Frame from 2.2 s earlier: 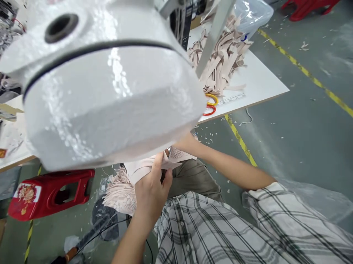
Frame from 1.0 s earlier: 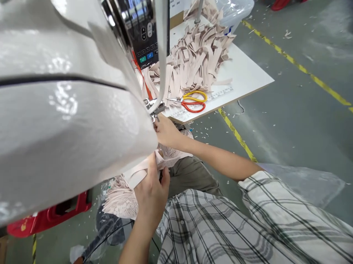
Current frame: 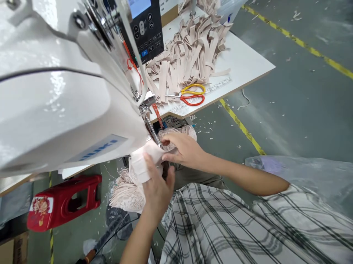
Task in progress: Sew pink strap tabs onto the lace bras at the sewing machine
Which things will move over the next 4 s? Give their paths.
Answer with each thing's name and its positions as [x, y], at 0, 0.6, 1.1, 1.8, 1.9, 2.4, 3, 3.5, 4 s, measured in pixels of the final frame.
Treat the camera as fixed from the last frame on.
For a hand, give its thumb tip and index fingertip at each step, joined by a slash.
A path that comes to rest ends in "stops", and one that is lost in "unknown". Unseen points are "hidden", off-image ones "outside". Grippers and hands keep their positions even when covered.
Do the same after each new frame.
red and yellow scissors: [189, 95] [189, 95] [189, 95] [189, 95] [189, 95] [202, 117] [181, 179] stops
pink lace bra: [154, 156] [173, 163] [170, 167] [171, 162] [172, 155] [165, 166] [165, 171] [163, 173] [163, 173]
left hand: [173, 168]/[150, 156] [177, 174]/[176, 171] [166, 166]/[171, 175] [166, 161]/[166, 173] [164, 161]/[165, 171] [156, 167]/[158, 171] [160, 169]/[163, 175] [161, 172]/[164, 180] [159, 171]/[161, 179]
right hand: [161, 156]/[164, 147] [180, 176]/[187, 179] [172, 167]/[169, 160] [175, 156]/[171, 156] [183, 127]/[176, 125] [206, 121]/[204, 114] [191, 178]/[182, 168] [196, 182]/[183, 172] [193, 179]/[183, 171]

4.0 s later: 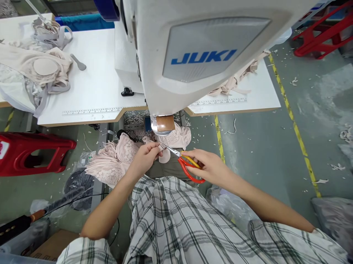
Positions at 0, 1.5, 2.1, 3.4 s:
red and yellow scissors: [186, 161] [187, 159] [210, 114] [237, 80]
pink lace bra: [164, 150] [165, 148] [168, 147] [172, 147]
left hand: [162, 148]/[161, 156] [163, 145]/[161, 155] [162, 140]/[163, 147] [176, 198]/[153, 143]
right hand: [189, 165]/[181, 156] [187, 165]/[180, 154] [209, 119]/[207, 110] [187, 129]/[178, 134]

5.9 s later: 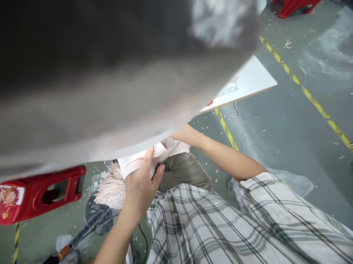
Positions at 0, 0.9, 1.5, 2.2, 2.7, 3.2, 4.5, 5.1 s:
pink lace bra: [157, 154] [155, 155] [152, 155] [180, 164] [181, 170] [171, 177] [172, 153] [172, 140]
pink lace bra: [112, 188] [112, 188] [112, 188] [112, 188] [112, 188] [112, 188] [112, 188] [147, 212]
left hand: [160, 166]/[149, 145] [159, 166]/[146, 147] [156, 165]/[138, 147] [190, 193]/[175, 165] [178, 184]/[183, 171] [167, 193]/[171, 204] [162, 167]/[159, 160] [143, 206]/[143, 216]
right hand: [149, 121]/[152, 122] [163, 125]/[162, 123] [166, 130]/[165, 132] [182, 157]/[178, 159] [183, 177]/[180, 181] [178, 187]/[175, 188] [203, 140]/[208, 133] [163, 230]/[166, 214]

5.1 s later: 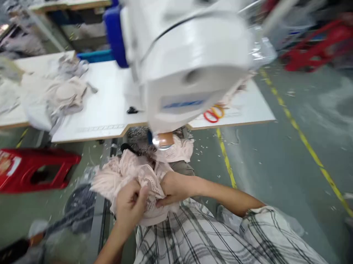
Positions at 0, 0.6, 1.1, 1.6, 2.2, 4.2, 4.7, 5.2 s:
pink lace bra: [150, 189] [196, 169] [190, 166] [191, 166] [189, 170] [173, 154] stops
pink strap tab: hidden hidden hidden [199, 84] [202, 126] hidden hidden hidden
left hand: [146, 185]/[144, 195] [186, 155]/[182, 163] [183, 158]/[177, 165] [181, 160]/[178, 166] [180, 149]/[185, 156] [168, 140]/[172, 138] [168, 137]/[172, 136] [168, 137]/[171, 135]
right hand: [160, 209]/[163, 199] [187, 92]/[188, 94] [179, 82]/[181, 83] [197, 83]/[197, 84] [199, 129]/[193, 132] unknown

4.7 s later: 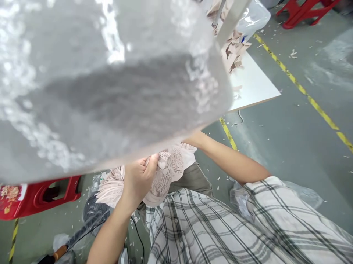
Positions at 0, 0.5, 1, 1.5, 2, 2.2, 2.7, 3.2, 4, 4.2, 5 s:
pink lace bra: [167, 169] [168, 167] [172, 162] [171, 162] [168, 164] [167, 163] [166, 163] [166, 162] [167, 160] [166, 160] [162, 161]
left hand: [156, 154]/[160, 149] [156, 153]/[160, 148] [155, 158]/[158, 152] [152, 160]/[155, 154] [147, 159]/[147, 151] [146, 158]/[144, 149] [148, 154]/[151, 147] [147, 153]/[147, 147] [147, 152]/[149, 147] [145, 152]/[147, 147] [136, 154]/[137, 149]

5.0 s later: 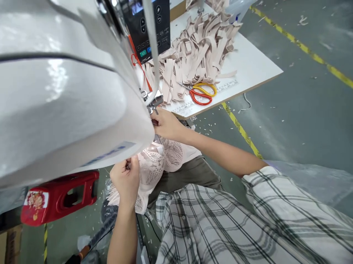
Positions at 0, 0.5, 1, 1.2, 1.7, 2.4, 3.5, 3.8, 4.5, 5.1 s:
pink lace bra: [158, 160] [155, 163] [160, 178] [163, 186] [225, 190] [177, 158] [176, 170] [178, 173] [177, 173] [173, 175]
pink strap tab: hidden hidden hidden [198, 214] [226, 130] [209, 128] hidden hidden hidden hidden
left hand: [133, 156]/[134, 152] [133, 156]/[135, 158] [147, 174]/[147, 184] [148, 179]/[150, 188] [207, 198]/[202, 202] [145, 163]/[144, 158] [164, 176]/[169, 168] [163, 181]/[165, 179] [168, 176]/[165, 177] [163, 174]/[164, 174]
right hand: [146, 127]/[145, 126] [145, 131]/[150, 131] unknown

